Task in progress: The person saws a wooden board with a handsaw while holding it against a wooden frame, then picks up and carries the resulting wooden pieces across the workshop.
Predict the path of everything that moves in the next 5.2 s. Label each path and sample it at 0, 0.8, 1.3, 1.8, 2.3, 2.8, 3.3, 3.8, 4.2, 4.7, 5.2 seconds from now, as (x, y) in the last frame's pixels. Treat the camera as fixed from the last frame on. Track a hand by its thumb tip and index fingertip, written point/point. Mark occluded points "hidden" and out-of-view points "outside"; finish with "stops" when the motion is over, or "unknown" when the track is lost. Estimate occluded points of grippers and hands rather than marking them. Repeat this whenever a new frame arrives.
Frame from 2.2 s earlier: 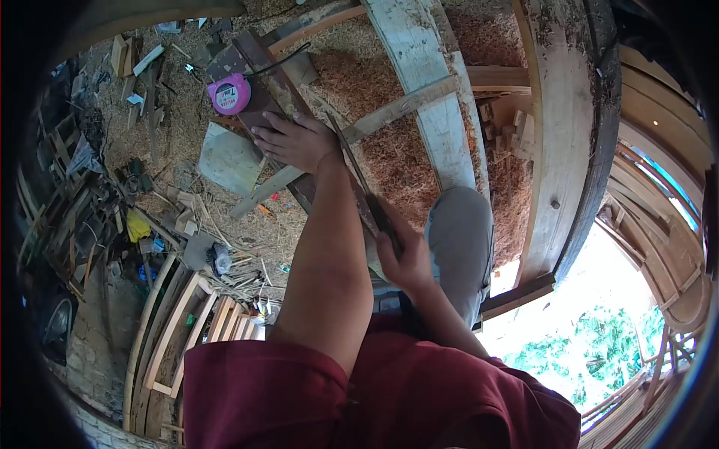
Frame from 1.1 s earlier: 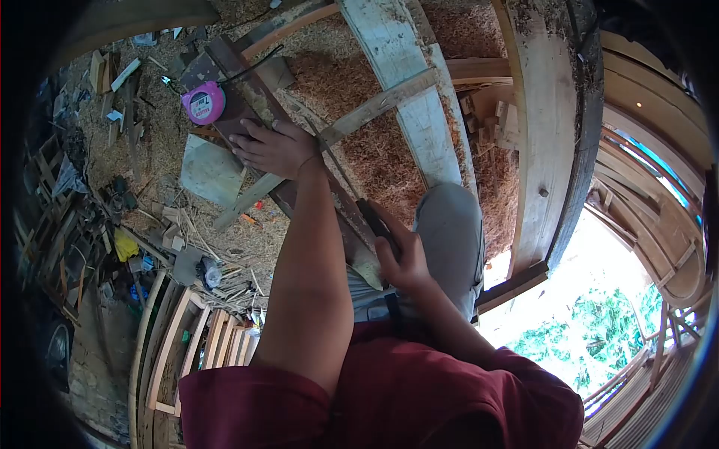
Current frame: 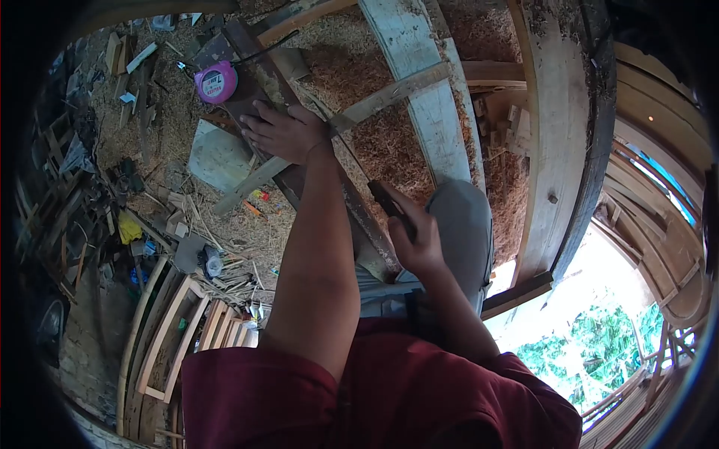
handsaw with dark handle: (362, 172) (349, 159) (327, 131) (348, 166) (409, 161) (452, 103) (456, 90) (453, 92) (448, 98) (448, 107) (448, 107)
long pale wooden strip: (333, 127) (312, 135) (308, 135) (308, 133) (310, 131) (315, 132) (311, 136) (308, 143) (311, 149) (326, 270) (282, 326)
left hand: (288, 108)/(254, 103) (273, 109)/(236, 110) (274, 112)/(236, 110) (276, 114)/(237, 111) (275, 114)/(237, 111) (274, 111)/(238, 112) (275, 107)/(239, 111) (302, 121)/(265, 112) (322, 158)/(308, 139) (321, 277)/(312, 272) (312, 322)/(314, 312)
right hand: (391, 221)/(388, 185) (369, 208)/(363, 170) (347, 178)/(343, 142) (361, 207)/(347, 183) (418, 236)/(413, 210) (411, 154)/(425, 119) (417, 154)/(424, 117) (422, 159)/(431, 121) (418, 154)/(438, 126) (345, 267)/(371, 245) (337, 290)/(339, 269)

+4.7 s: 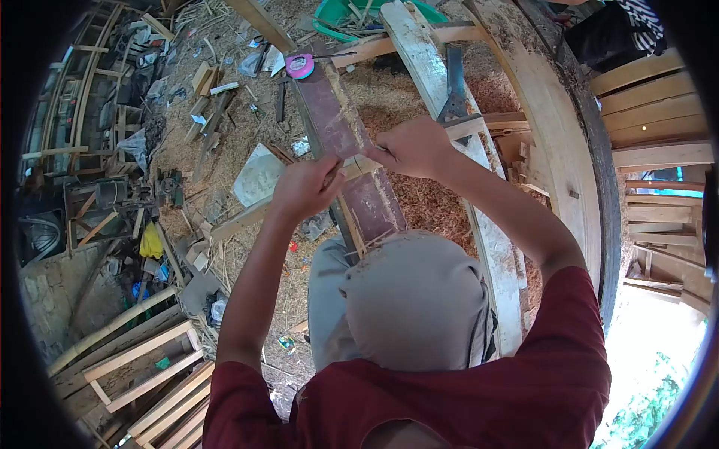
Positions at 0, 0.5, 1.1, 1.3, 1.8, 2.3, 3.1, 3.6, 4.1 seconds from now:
long pale wooden strip: (348, 169) (278, 221) (269, 210) (271, 198) (282, 175) (291, 189) (268, 220) (260, 165) (333, 160)
short pale wooden offcut: hidden (385, 184) (372, 175) (363, 167) (322, 110) (332, 117) (269, 138) (270, 120) (270, 120)
left hand: (342, 174)/(334, 173) (317, 213)/(322, 214) (259, 198)/(279, 204) (258, 186)/(281, 195) (276, 172)/(287, 169) (278, 156)/(290, 159) (241, 200)/(248, 194) (259, 171)/(254, 162) (370, 141)/(368, 122)
right hand: (368, 156)/(395, 154) (356, 175)/(361, 181) (363, 144)/(357, 159) (344, 148)/(349, 147) (330, 129)/(329, 102) (353, 141)/(353, 134) (276, 146)/(282, 142) (323, 135)/(326, 137) (434, 133)/(438, 114)

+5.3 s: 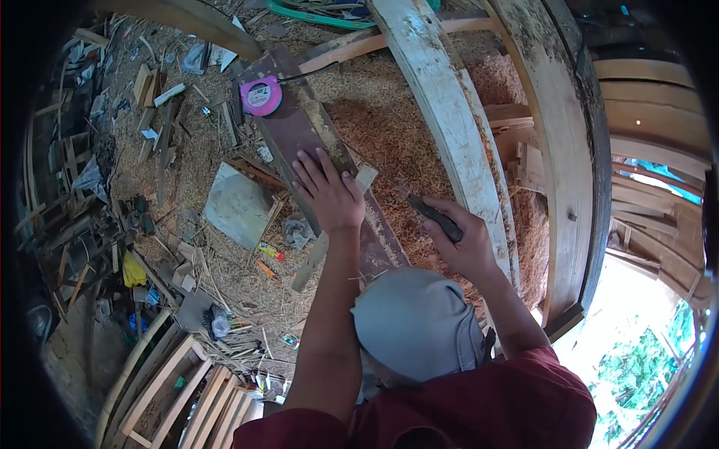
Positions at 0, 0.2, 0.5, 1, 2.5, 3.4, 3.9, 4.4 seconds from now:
handsaw with dark handle: (409, 198) (402, 189) (404, 187) (411, 190) (327, 200) hidden hidden hidden
long pale wooden strip: (333, 228) (332, 227) (330, 226) (330, 230) (254, 417) outside outside outside
right hand: (427, 223)/(429, 201) (432, 217)/(432, 197) (435, 215)/(433, 195) (431, 212)/(431, 192) (353, 267)/(337, 244) outside/(310, 441) outside outside

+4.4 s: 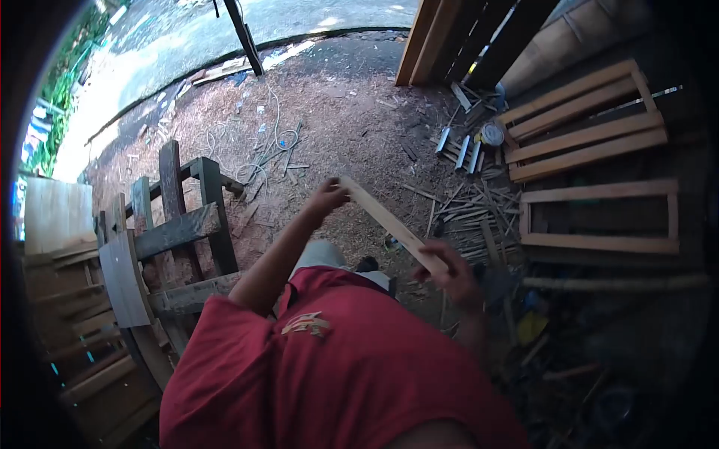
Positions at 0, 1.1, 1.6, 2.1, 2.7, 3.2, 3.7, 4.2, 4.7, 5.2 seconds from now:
long pale wooden strip: (392, 224) (183, 70) (122, 80) (96, 156) (93, 206) (102, 205) (82, 258) (84, 244) (78, 234) (80, 238)
left hand: (346, 189)/(343, 180) (163, 96)/(168, 94) (120, 98)/(120, 102) (90, 169)/(91, 165) (89, 209)/(93, 215) (102, 198)/(103, 199) (80, 251)/(83, 257) (82, 236)/(84, 239) (75, 232)/(78, 231) (78, 235)/(80, 234)
right hand: (435, 277)/(425, 248) (209, 38)/(205, 40) (133, 48)/(128, 55) (139, 77)/(143, 79) (117, 111)/(121, 111) (47, 204)/(49, 205) (67, 207)/(70, 206) (69, 250)/(71, 249) (73, 292)/(75, 292) (75, 266)/(78, 267)

